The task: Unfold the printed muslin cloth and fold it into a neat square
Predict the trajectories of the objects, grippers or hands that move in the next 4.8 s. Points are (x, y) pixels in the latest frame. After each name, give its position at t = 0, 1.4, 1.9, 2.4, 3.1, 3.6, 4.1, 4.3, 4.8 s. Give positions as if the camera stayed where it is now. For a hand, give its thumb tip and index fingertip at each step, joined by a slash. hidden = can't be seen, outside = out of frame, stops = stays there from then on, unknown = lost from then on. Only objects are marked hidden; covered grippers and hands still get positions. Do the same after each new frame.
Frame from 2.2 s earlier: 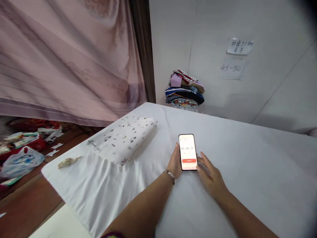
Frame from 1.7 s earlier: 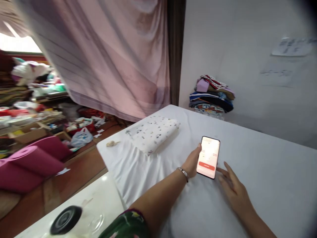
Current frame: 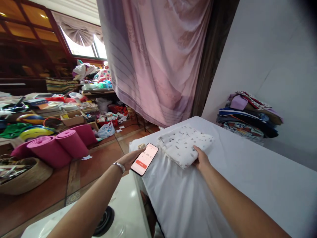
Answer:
smartphone with lit screen: (145, 159) (159, 144) stops
white muslin cloth with small mixed prints: (185, 144) (201, 171) (203, 170) (198, 166) (201, 166) (214, 176) (238, 194) (240, 199) (278, 211)
left hand: (148, 149)/(150, 152) (164, 133)/(161, 139) (174, 142)/(171, 143) (178, 152)/(175, 152) (187, 144)/(183, 143) (230, 156)/(226, 151) outside (252, 194)/(246, 177) (261, 173)/(252, 169)
right hand: (193, 146)/(195, 146) (221, 174)/(217, 173) (225, 180)/(222, 173) (218, 179)/(214, 172) (249, 235)/(239, 224) (269, 237)/(252, 224) outside outside outside

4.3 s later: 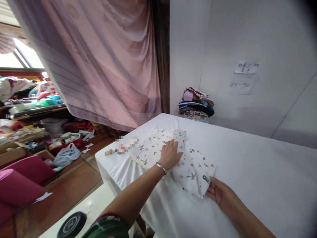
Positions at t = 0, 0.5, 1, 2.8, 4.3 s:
white muslin cloth with small mixed prints: (173, 159) (190, 156) (250, 191) (236, 191) (249, 196)
left hand: (183, 154)/(180, 146) (183, 139)/(181, 139) (216, 171)/(217, 172) (202, 170)/(197, 175) (214, 198)/(215, 202)
right hand: (210, 176)/(202, 176) (237, 156)/(232, 152) outside/(315, 199) unknown

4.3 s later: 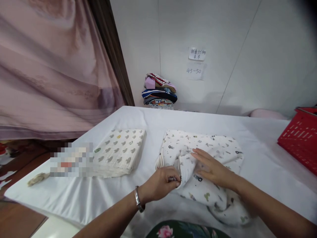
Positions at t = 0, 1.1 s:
left hand: (178, 183)/(180, 186) (189, 172)/(198, 168)
right hand: (200, 171)/(192, 155) (203, 173)/(203, 177)

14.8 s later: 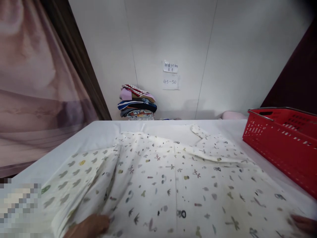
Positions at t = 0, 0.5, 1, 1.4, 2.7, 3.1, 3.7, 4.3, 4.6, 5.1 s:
white muslin cloth with small mixed prints: hidden (177, 174) (175, 171) (174, 170) (172, 169) (172, 166) (173, 178) (163, 186) (169, 181) (168, 183)

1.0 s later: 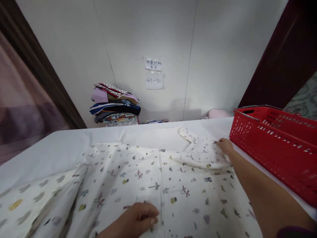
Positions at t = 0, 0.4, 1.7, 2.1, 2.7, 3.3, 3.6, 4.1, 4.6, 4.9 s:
white muslin cloth with small mixed prints: (159, 197) (158, 194) (156, 191) (157, 185) (156, 208) (140, 231) (151, 212) (151, 213) (151, 212) (151, 209)
left hand: (157, 221)/(157, 228) (171, 173)/(180, 175) (178, 205)/(183, 204) unknown

